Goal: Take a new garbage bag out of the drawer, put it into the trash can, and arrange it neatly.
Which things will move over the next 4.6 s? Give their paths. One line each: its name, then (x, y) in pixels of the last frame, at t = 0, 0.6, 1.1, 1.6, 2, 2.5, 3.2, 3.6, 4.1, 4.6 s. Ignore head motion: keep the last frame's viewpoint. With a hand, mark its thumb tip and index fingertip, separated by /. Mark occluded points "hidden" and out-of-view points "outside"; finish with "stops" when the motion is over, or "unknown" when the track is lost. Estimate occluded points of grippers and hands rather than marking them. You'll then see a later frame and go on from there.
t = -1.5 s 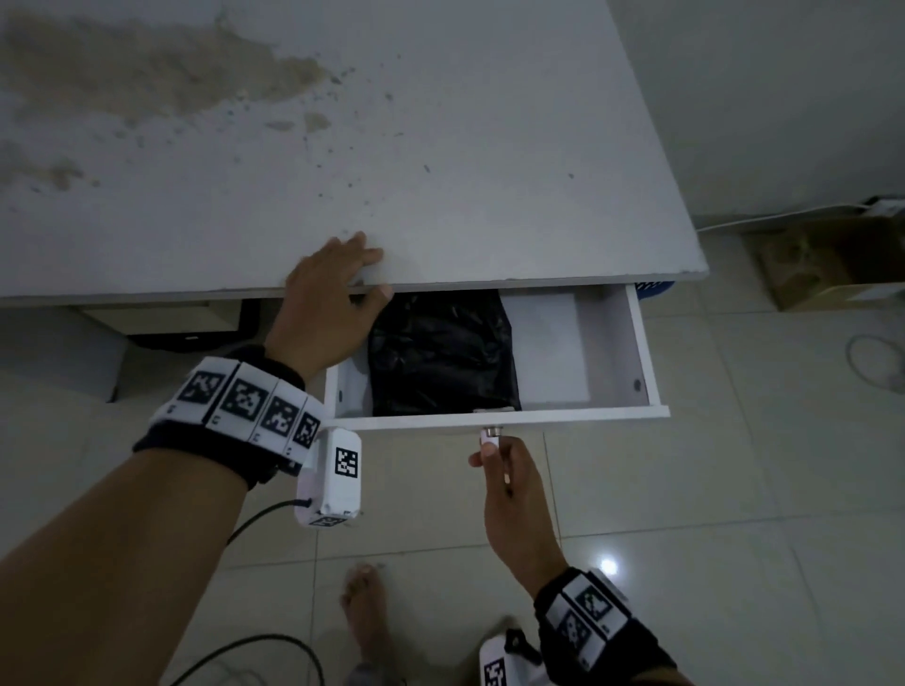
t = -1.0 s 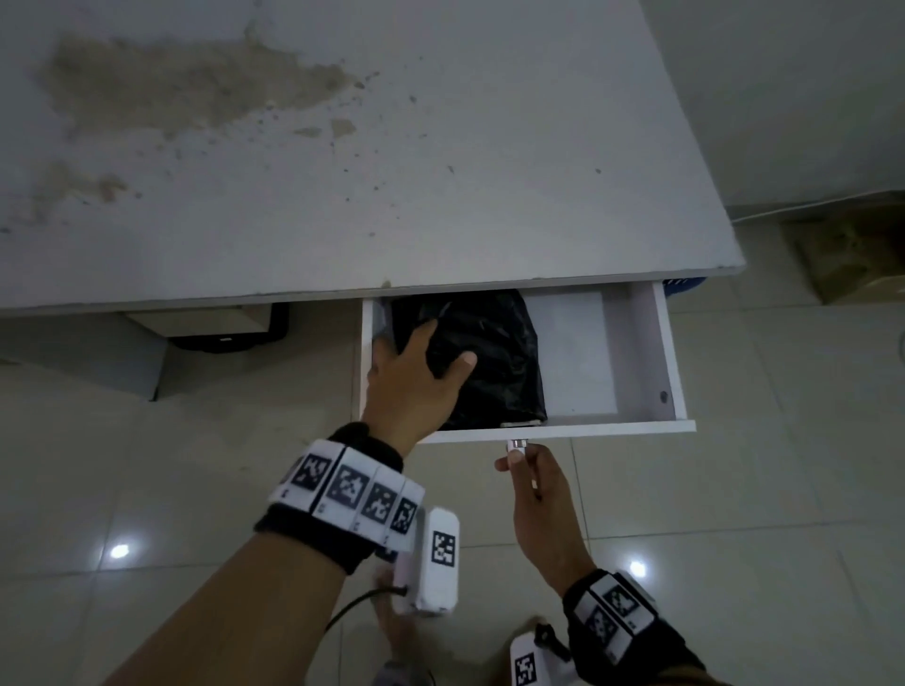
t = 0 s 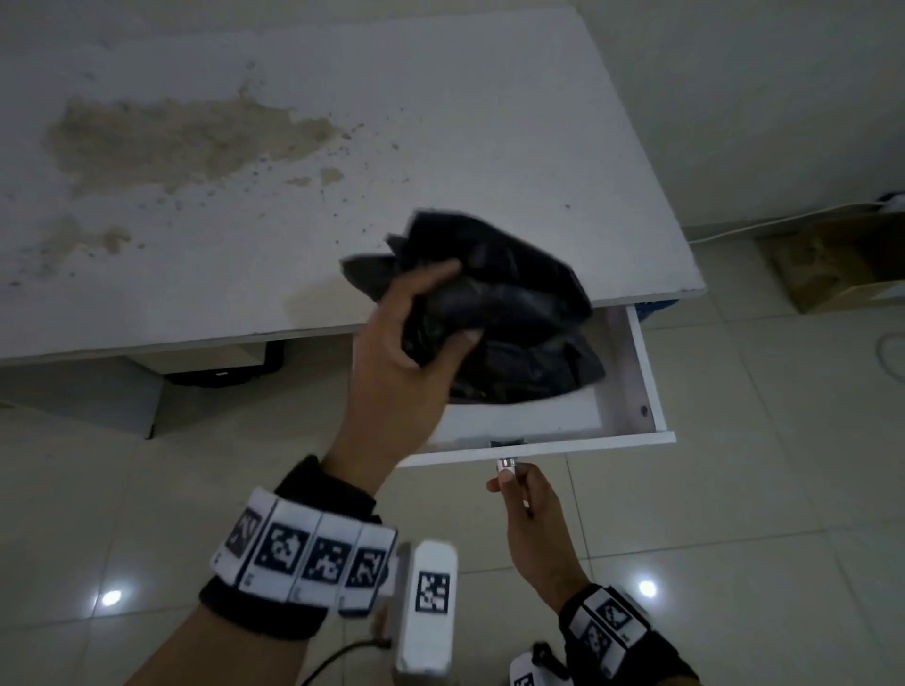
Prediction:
white desk drawer: (520, 410) (495, 359) (464, 344) (470, 346) (470, 346) (470, 346) hidden hidden hidden hidden
new black garbage bag: (488, 308) (326, 241) (330, 243) (342, 245) (497, 259) outside (841, 75) (689, 161) (645, 261) (648, 274)
left hand: (477, 342)/(461, 280) (332, 249)/(283, 216) (333, 258)/(290, 228) (339, 262)/(306, 231) (470, 256)/(433, 205) outside (848, 112)/(791, 61) (731, 179)/(701, 156) (644, 249)/(637, 250) (648, 253)/(641, 244)
right hand: (507, 472)/(495, 483) (491, 425)/(480, 434) (492, 365)/(491, 346) (478, 395)/(479, 375) (648, 392)/(624, 364) outside outside/(903, 46) (730, 185)/(719, 173) (656, 235)/(653, 242) (660, 239)/(657, 245)

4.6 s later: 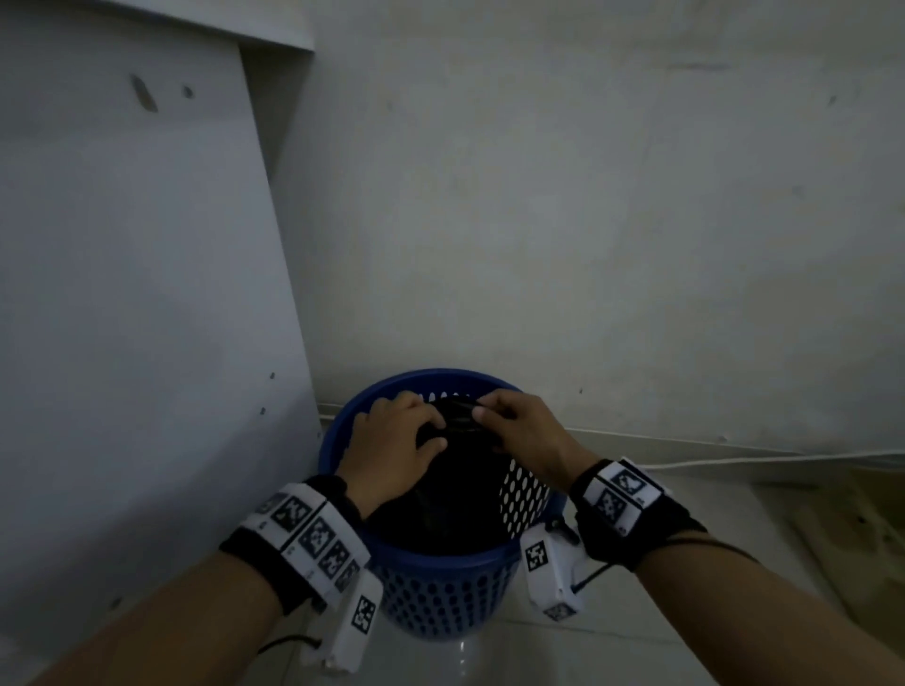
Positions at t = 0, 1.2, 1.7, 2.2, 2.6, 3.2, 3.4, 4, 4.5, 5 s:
new black garbage bag: (450, 481) (423, 499) (441, 512) (440, 490) (446, 471) (462, 439) (461, 442) (456, 429) (451, 458) (434, 478)
left hand: (447, 433)/(444, 415) (406, 449)/(407, 432) (399, 504)/(396, 505) (454, 411)/(440, 397) (398, 401)/(419, 400) (395, 404)/(398, 412) (378, 387)/(394, 399) (366, 499)/(361, 455) (411, 562)/(426, 568) (386, 615)/(375, 571)
right hand: (477, 410)/(475, 422) (453, 460)/(446, 444) (446, 483)/(444, 477) (443, 440)/(462, 447) (475, 398)/(483, 411) (574, 357)/(571, 362) (570, 369)/(547, 370) (585, 380)/(581, 397) (556, 439)/(580, 446) (575, 473)/(579, 454)

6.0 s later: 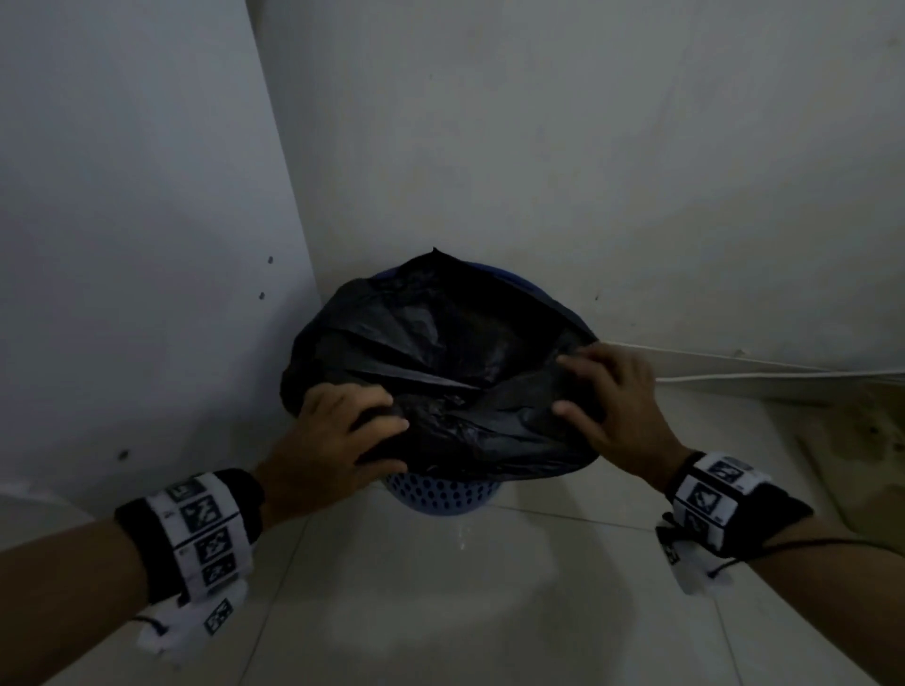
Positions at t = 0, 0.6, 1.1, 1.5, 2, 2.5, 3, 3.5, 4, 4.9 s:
new black garbage bag: (445, 368) (434, 363) (435, 356) (428, 358) (429, 358) (426, 342) (419, 344) (413, 338) (422, 345) (432, 358)
blue perforated trash can: (443, 491) (443, 491) (438, 483) (432, 492) (430, 489) (426, 477) (427, 469) (419, 465) (434, 473) (470, 493)
left hand: (401, 452)/(390, 403) (390, 439)/(382, 401) (341, 398)/(360, 356) (418, 422)/(416, 409) (376, 414)/(390, 387) (385, 422)/(398, 373) (403, 411)/(408, 397) (394, 415)/(411, 393) (362, 407)/(378, 399) (438, 501)/(442, 481)
right hand: (566, 390)/(572, 357) (574, 396)/(581, 390) (539, 398)/(537, 371) (536, 350)/(546, 329) (538, 346)/(556, 342) (546, 387)/(544, 405) (530, 323)/(539, 330) (536, 373)/(528, 395) (519, 320)/(536, 318) (548, 343)/(561, 347)

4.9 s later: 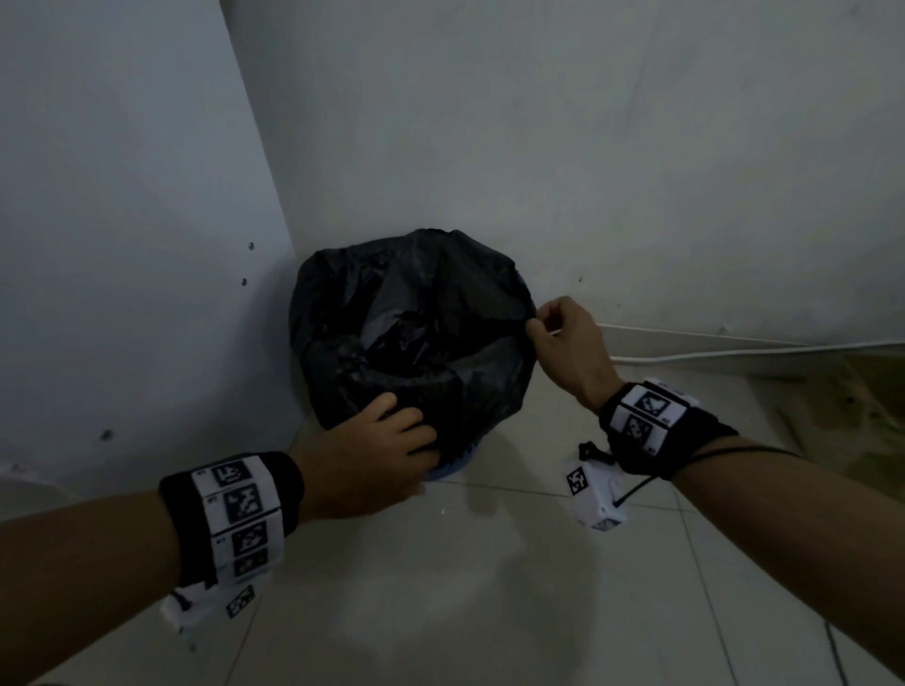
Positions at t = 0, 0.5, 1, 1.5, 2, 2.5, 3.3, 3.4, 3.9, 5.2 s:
new black garbage bag: (413, 337) (424, 330) (415, 333) (420, 334) (419, 333) (425, 326) (409, 342) (407, 346) (403, 347) (461, 398)
blue perforated trash can: (451, 464) (422, 450) (432, 453) (432, 453) (424, 452) (424, 441) (430, 454) (430, 454) (412, 463) hidden
left hand: (422, 475)/(426, 456) (384, 393)/(383, 385) (371, 447)/(362, 461) (418, 401)/(416, 370) (348, 401)/(361, 372) (349, 376)/(355, 379) (328, 380)/(317, 375) (325, 390)/(306, 397) (349, 318)/(315, 297) (352, 316)/(359, 316)
right hand: (527, 320)/(541, 324) (545, 365)/(539, 365) (520, 390)/(531, 368) (545, 322)/(530, 323) (537, 312)/(526, 326) (534, 323)/(510, 333) (541, 364)/(539, 381) (538, 380)/(538, 395) (446, 345)/(453, 350) (513, 463)/(494, 447)

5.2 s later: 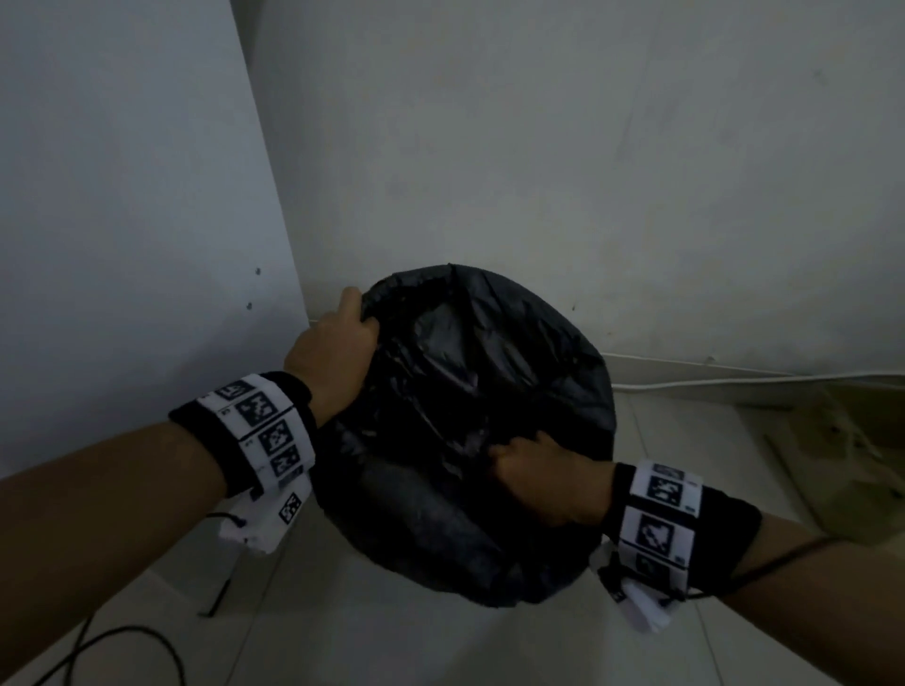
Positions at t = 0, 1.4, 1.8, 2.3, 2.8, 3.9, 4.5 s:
new black garbage bag: (460, 424) (450, 428) (440, 412) (425, 384) (417, 337) (426, 343) (423, 344)
left hand: (355, 343)/(362, 343) (385, 377)/(387, 336) (355, 354)/(367, 321) (362, 346)/(355, 308) (343, 301)/(322, 298) (436, 444)/(442, 434) (457, 445)/(452, 436)
right hand: (511, 490)/(491, 473) (444, 449)/(433, 410) (397, 438)/(355, 388) (425, 422)/(421, 402) (437, 394)/(449, 381) (459, 450)/(462, 432) (460, 440)/(453, 437)

